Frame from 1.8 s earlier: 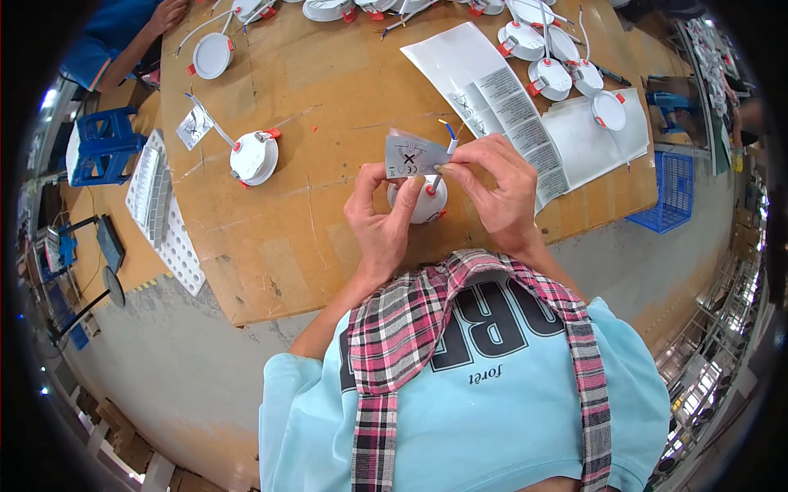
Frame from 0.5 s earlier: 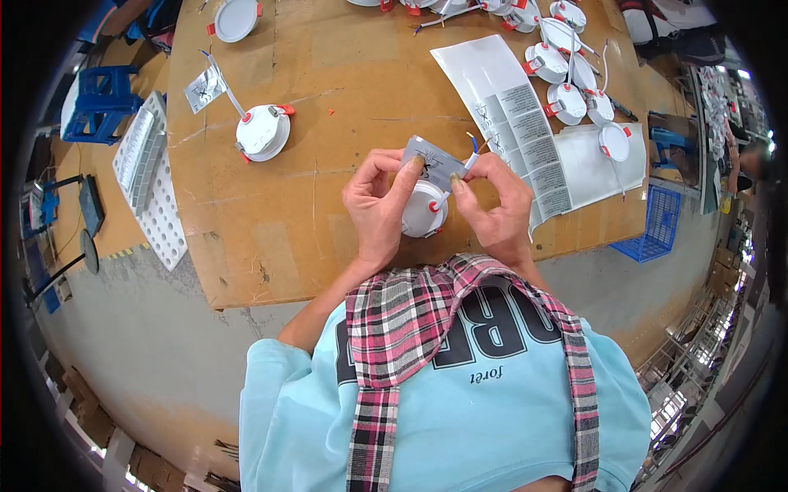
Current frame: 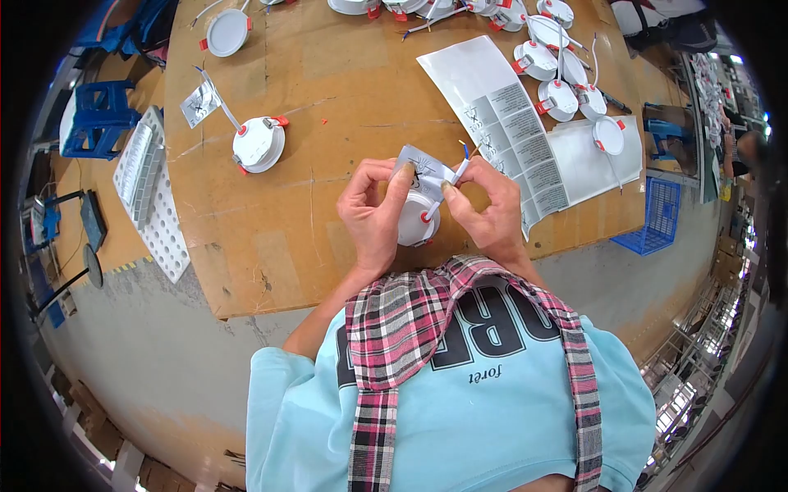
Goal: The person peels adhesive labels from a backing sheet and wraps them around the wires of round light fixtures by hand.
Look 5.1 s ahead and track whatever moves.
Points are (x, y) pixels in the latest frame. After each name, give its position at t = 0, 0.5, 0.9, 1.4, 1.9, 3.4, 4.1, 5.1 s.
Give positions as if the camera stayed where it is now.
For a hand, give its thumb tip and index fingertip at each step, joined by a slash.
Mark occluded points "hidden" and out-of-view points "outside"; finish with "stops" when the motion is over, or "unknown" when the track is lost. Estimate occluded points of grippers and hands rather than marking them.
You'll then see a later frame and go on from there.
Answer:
round white light fixture with red clips and wire: (414, 219) (413, 222) (396, 211) (404, 214) (399, 216) (430, 219) (433, 211) (425, 206)
silver printed adhesive label: (426, 172) (426, 176) (373, 157) (406, 160) (416, 161) (443, 164) (448, 156) (443, 148)
left hand: (407, 172)/(403, 181) (406, 174)/(404, 179) (374, 160)/(372, 168) (389, 163)/(388, 173) (394, 159)/(395, 171) (436, 154)/(432, 150) (435, 165)/(440, 166) (434, 232)/(428, 178)
right hand: (448, 192)/(450, 183) (445, 198)/(449, 189) (459, 195)/(463, 195) (427, 142)/(442, 137) (443, 140)/(449, 140) (453, 163)/(455, 165) (465, 155)/(459, 159) (447, 153)/(443, 152)

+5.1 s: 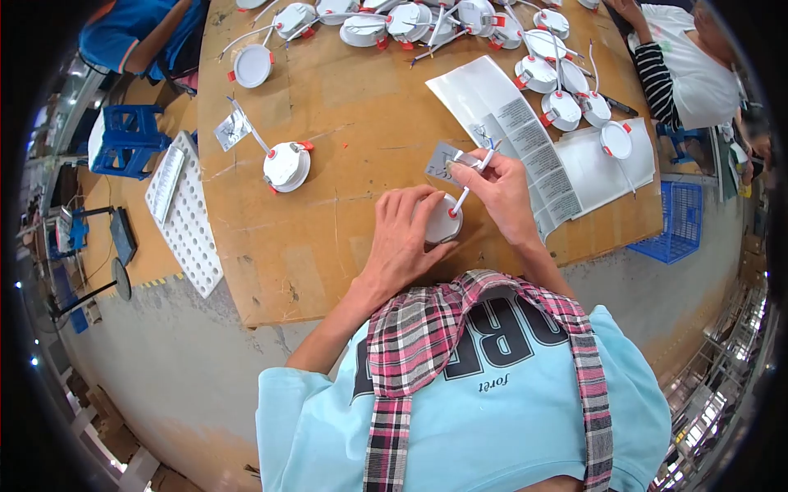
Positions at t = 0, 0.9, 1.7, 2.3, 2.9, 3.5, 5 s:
round white light fixture with red clips and wire: (437, 218) (420, 228) (414, 234) (406, 233) (395, 210) (313, 156) (304, 144)
silver printed adhesive label: (451, 164) (428, 171) (432, 177) (438, 175) (425, 157) (308, 99) (296, 85)
long backing sheet with silver labels: (511, 135) (511, 135) (511, 135) (511, 135) (511, 135) (500, 138) (452, 173)
left hand: (449, 243)/(439, 192) (447, 179)/(444, 175) (444, 189)/(445, 187) (441, 189)/(443, 156) (440, 237)/(449, 219) (337, 161)/(350, 150) (438, 229)/(449, 202)
right hand: (453, 168)/(451, 168) (462, 170)/(465, 171) (461, 178)/(468, 182) (458, 177)/(461, 184) (445, 160)/(440, 150) (519, 189)/(523, 168) (431, 30)/(428, 47)

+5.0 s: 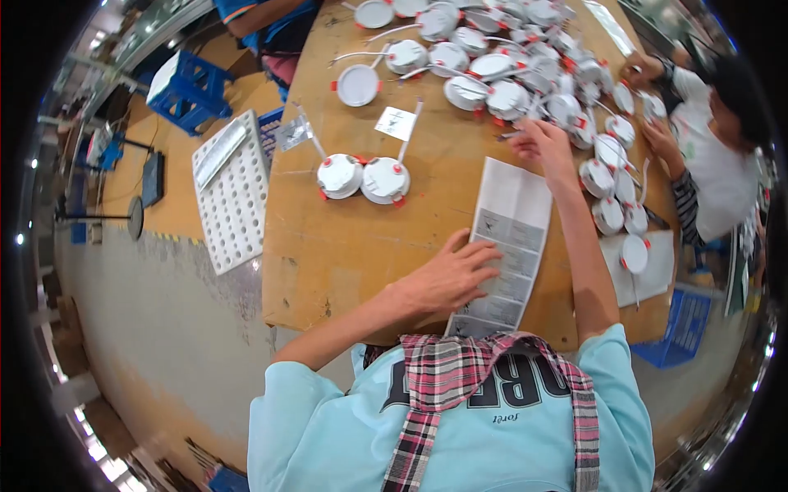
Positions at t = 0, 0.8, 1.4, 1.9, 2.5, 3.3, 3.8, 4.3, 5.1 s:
round white light fixture with red clips and wire: hidden (502, 208) (485, 241) (474, 217) (447, 175) stops
silver printed adhesive label: (511, 230) (511, 230) (511, 230) (511, 230) (511, 230) (511, 230) (519, 235) (516, 234) (537, 236)
left hand: (479, 294)/(495, 274) (516, 220)/(518, 148) (495, 205)/(498, 233) (496, 232)/(495, 197) (484, 235)/(476, 204) (492, 200)/(499, 218) (497, 206)/(496, 227) (489, 206)/(494, 223) (488, 206)/(477, 216)
right hand: (524, 117)/(516, 129) (587, 183)/(584, 175) (565, 157)/(559, 131) (516, 171)/(509, 170) (510, 207)/(508, 197) (507, 227)/(516, 212) (510, 223)/(520, 217) (510, 226)/(522, 215) (536, 248)/(543, 243)

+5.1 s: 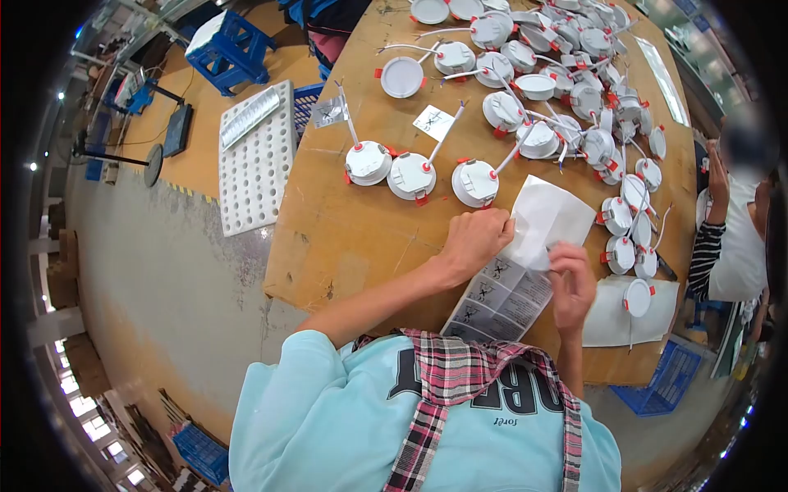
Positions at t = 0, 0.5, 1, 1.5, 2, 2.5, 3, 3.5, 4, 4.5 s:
round white light fixture with red clips and wire: (474, 183) (474, 183) (474, 183) (474, 183) (519, 247) (510, 265) stops
silver printed adhesive label: (550, 261) (630, 299) (534, 238) (565, 236) (603, 247) (578, 277) (568, 275) (565, 251) stops
left hand: (509, 222)/(496, 229) (529, 235)/(519, 212) (528, 242)/(527, 236) (503, 208)/(495, 163) (525, 272)/(535, 220) (545, 286)/(544, 216) (540, 266)/(538, 259) (543, 239)/(541, 236) (549, 231)/(547, 226) (550, 233)/(548, 228)
right hand: (548, 273)/(555, 269) (645, 268)/(647, 263) (546, 243)/(561, 215) (574, 246)/(575, 242) (612, 260)/(610, 247) (571, 276)/(580, 256) (564, 281)/(578, 255) (563, 259)/(571, 244) stops

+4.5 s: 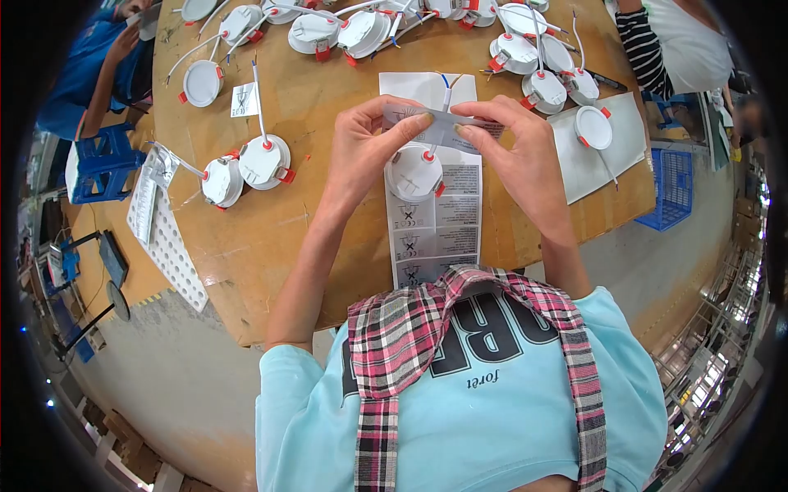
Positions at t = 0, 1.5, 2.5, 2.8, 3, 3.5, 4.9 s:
silver printed adhesive label: (441, 128) (440, 121) (439, 122) (440, 123) (439, 123) (440, 126) (431, 114)
left hand: (426, 121)/(424, 116) (424, 114)/(424, 113) (425, 114)/(427, 112) (428, 114)/(430, 112) (429, 116)/(431, 113) (435, 118)/(439, 118) (437, 151)/(433, 142)
right hand: (465, 132)/(461, 114) (466, 125)/(456, 107) (460, 122)/(453, 113) (465, 125)/(455, 113) (473, 117)/(459, 102) (456, 130)/(458, 116) (486, 130)/(488, 120)

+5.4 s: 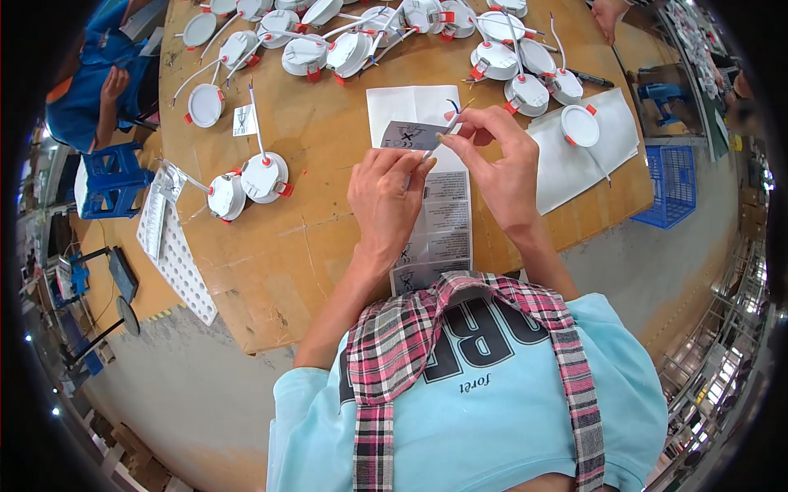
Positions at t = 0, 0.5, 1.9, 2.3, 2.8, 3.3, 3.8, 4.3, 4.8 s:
left hand: (425, 164)/(421, 159) (430, 166)/(422, 158) (438, 170)/(423, 159) (439, 170)/(425, 159) (441, 169)/(425, 160) (439, 169)/(424, 161) (437, 168)/(422, 164) (436, 174)/(415, 159) (414, 148)/(399, 125)

